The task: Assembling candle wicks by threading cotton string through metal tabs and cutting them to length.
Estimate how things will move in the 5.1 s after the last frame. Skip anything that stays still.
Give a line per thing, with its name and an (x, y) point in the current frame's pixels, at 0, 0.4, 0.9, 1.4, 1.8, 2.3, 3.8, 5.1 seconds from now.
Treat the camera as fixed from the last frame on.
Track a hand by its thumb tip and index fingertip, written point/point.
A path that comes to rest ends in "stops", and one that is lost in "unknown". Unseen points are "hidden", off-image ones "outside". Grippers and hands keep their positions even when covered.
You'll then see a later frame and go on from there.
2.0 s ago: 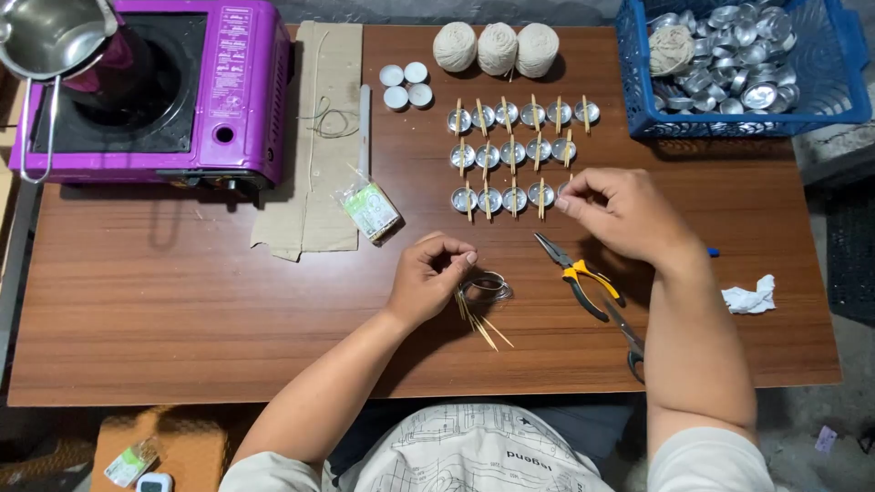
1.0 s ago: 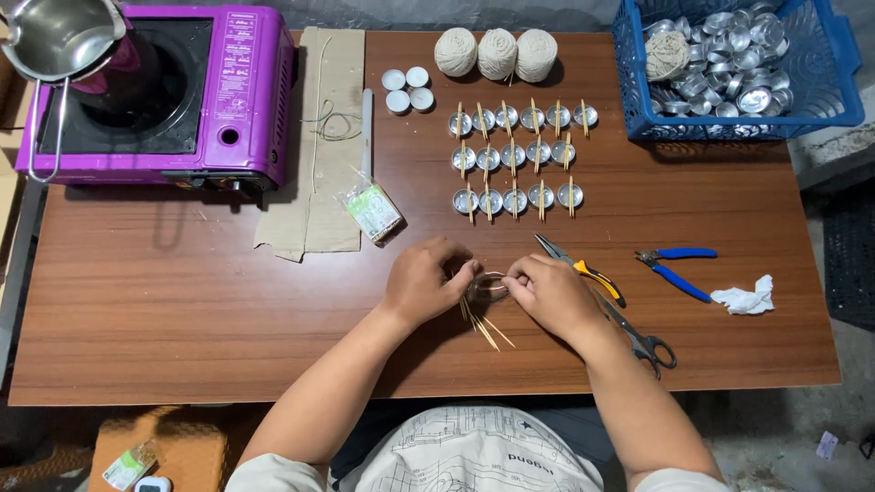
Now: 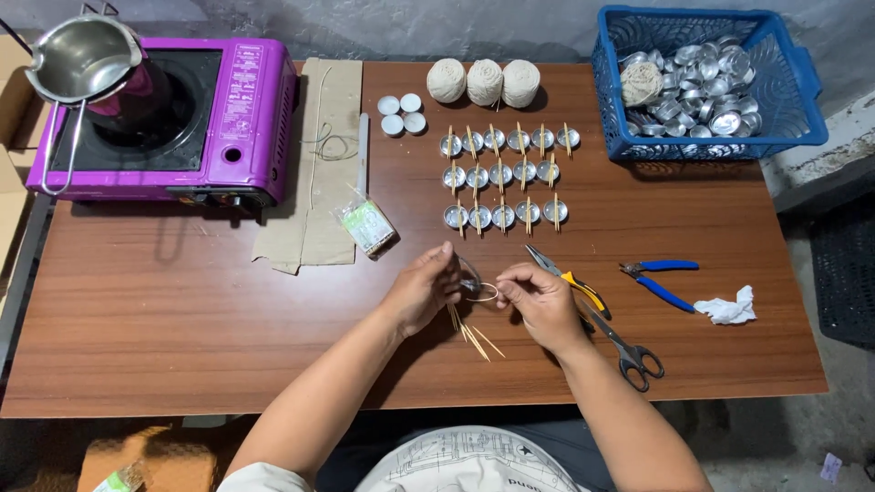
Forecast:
coil of thin metal wire: (466, 275) (458, 268) (461, 268) (451, 267) (467, 268) (510, 296) (614, 260) (614, 260)
pair of wooden toothpicks: hidden hidden hidden hidden hidden hidden (464, 298) (490, 291)
left hand: (450, 242)/(450, 267) (437, 239)/(435, 259) (438, 246)/(437, 261) (433, 242)/(425, 263) (441, 257)/(445, 269) (494, 304)/(497, 284) (444, 294)/(439, 294) (484, 295)/(488, 297)
right hand: (497, 284)/(496, 283) (515, 276)/(503, 287) (523, 274)/(510, 281) (506, 278)/(499, 275) (521, 272)/(515, 269) (556, 258)/(550, 254) (492, 296)/(486, 295) (496, 283)/(499, 285)

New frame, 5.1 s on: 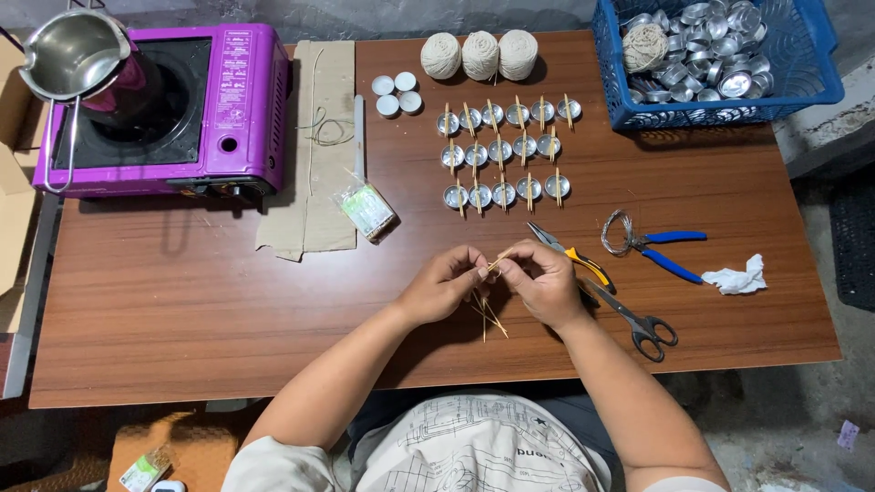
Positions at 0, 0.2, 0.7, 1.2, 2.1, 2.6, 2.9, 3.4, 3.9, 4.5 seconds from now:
pair of wooden toothpicks: (491, 268) (489, 270) (491, 271) (464, 238) (487, 262) (496, 271) (496, 270) (495, 269) (492, 268) (490, 259)
short piece of cotton wick: hidden hidden hidden (479, 274) (517, 278) (506, 269) hidden hidden hidden (492, 267)
left hand: (485, 273)/(489, 274) (484, 274)/(487, 277) (484, 278)/(487, 282) (465, 244)/(471, 242) (485, 272)/(489, 265) (496, 284)/(499, 277) (495, 284)/(498, 277) (495, 282)/(498, 275) (494, 278)/(497, 271) (492, 268)/(494, 261)
right hand: (496, 260)/(499, 261) (497, 262)/(498, 263) (497, 263)/(499, 266) (494, 261)/(491, 259) (525, 245)/(520, 247) (517, 251)/(510, 254) (512, 251)/(505, 254) (508, 254)/(501, 246) (498, 260)/(491, 250) (496, 257)/(488, 262)

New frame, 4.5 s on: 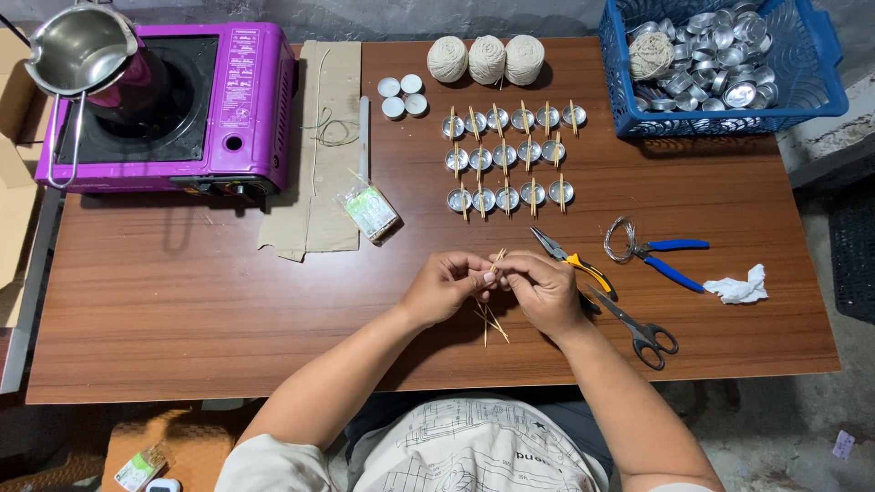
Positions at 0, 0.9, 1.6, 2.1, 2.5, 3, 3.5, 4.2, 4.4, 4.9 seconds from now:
left hand: (496, 273)/(498, 266) (493, 268)/(496, 260) (492, 268)/(497, 265) (497, 278)/(503, 275) (494, 275)/(500, 273) (495, 277)/(501, 278) (503, 279)/(506, 274) (498, 279)/(500, 275) (495, 278)/(498, 274) (498, 288)/(502, 284)
right hand: (501, 262)/(493, 267) (503, 270)/(490, 270) (503, 264)/(499, 259) (505, 263)/(499, 266) (510, 264)/(508, 244) (503, 263)/(491, 260) (504, 263)/(495, 262) (504, 262)/(503, 266) (502, 263)/(503, 268) (501, 269)/(499, 273)

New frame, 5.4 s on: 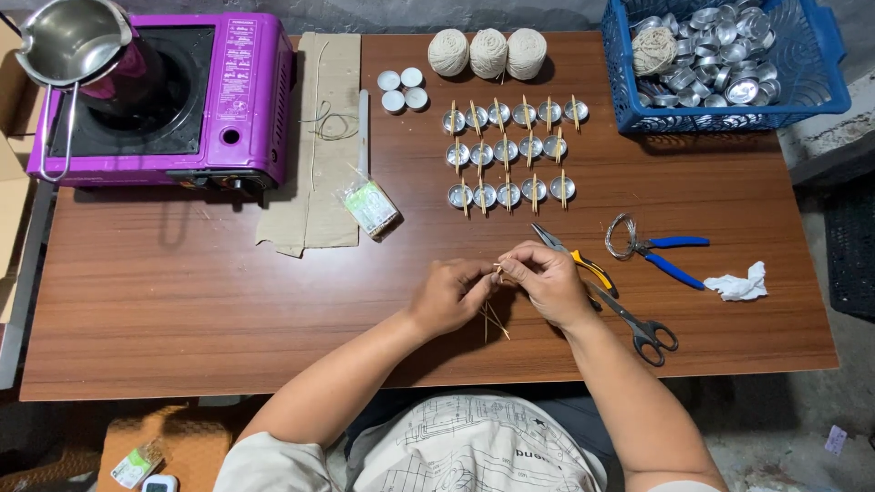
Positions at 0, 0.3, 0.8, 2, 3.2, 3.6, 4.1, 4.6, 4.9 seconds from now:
coil of thin metal wire: (621, 236) (621, 236) (621, 236) (621, 236) (621, 236) (622, 236) (624, 237) (630, 244) (641, 233)
right hand: (497, 263)/(497, 268) (501, 260)/(497, 260) (497, 267)/(492, 259) (501, 260)/(494, 256) (508, 258)/(498, 254) (581, 225)/(572, 206) (643, 210)/(651, 202) (666, 208)/(658, 207) (679, 228)/(665, 236)

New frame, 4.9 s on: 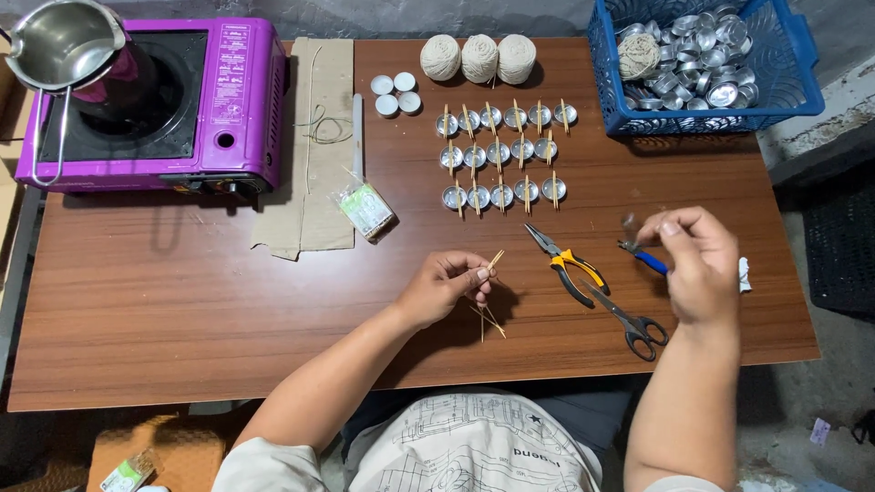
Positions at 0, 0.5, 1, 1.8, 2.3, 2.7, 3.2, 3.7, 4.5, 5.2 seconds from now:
coil of thin metal wire: (630, 230) (534, 299) (527, 291) (515, 278) (516, 279) (518, 279) (518, 275) (518, 275) hidden hidden
pair of wooden toothpicks: (494, 262) (497, 267) (499, 273) (505, 286) stops
left hand: (487, 274)/(494, 278) (492, 274)/(497, 276) (493, 277)/(498, 281) (495, 292)/(498, 298) (499, 296)/(498, 303) (498, 297)/(497, 304) (495, 287)/(494, 296) (494, 288)/(496, 296) (494, 286)/(496, 294) (491, 292)/(494, 301)
right hand: (666, 224)/(654, 232) (531, 272)/(527, 269) (534, 268)/(533, 274) (512, 287)/(525, 298) (511, 294)/(527, 308) (517, 292)/(531, 305) (511, 287)/(524, 296) (508, 284)/(509, 282) (514, 287)/(496, 261) (511, 293)/(499, 275)

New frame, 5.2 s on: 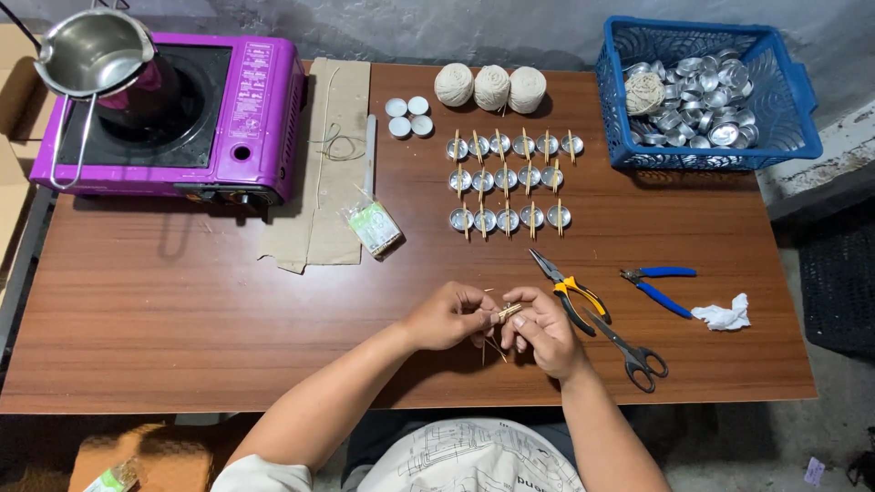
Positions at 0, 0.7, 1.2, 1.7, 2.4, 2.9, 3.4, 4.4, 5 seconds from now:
pair of wooden toothpicks: (507, 312) (504, 308) (503, 310) (506, 313) (503, 311) (503, 313) (505, 319) (503, 317) (489, 319)
left hand: (496, 316)/(499, 325) (496, 314)/(497, 319) (495, 317)/(496, 320) (499, 318)/(500, 321) (498, 319)/(497, 321) (497, 320)/(493, 322) (498, 321)/(494, 326) (496, 307)/(496, 306) (489, 299)/(492, 291)
right hand: (515, 318)/(504, 299) (503, 311)/(497, 301) (507, 313)/(503, 309) (504, 314)/(503, 309) (504, 317)/(502, 310) (502, 313)/(497, 309) (498, 319)/(499, 320) (503, 315)/(504, 318) (494, 315)/(493, 317)

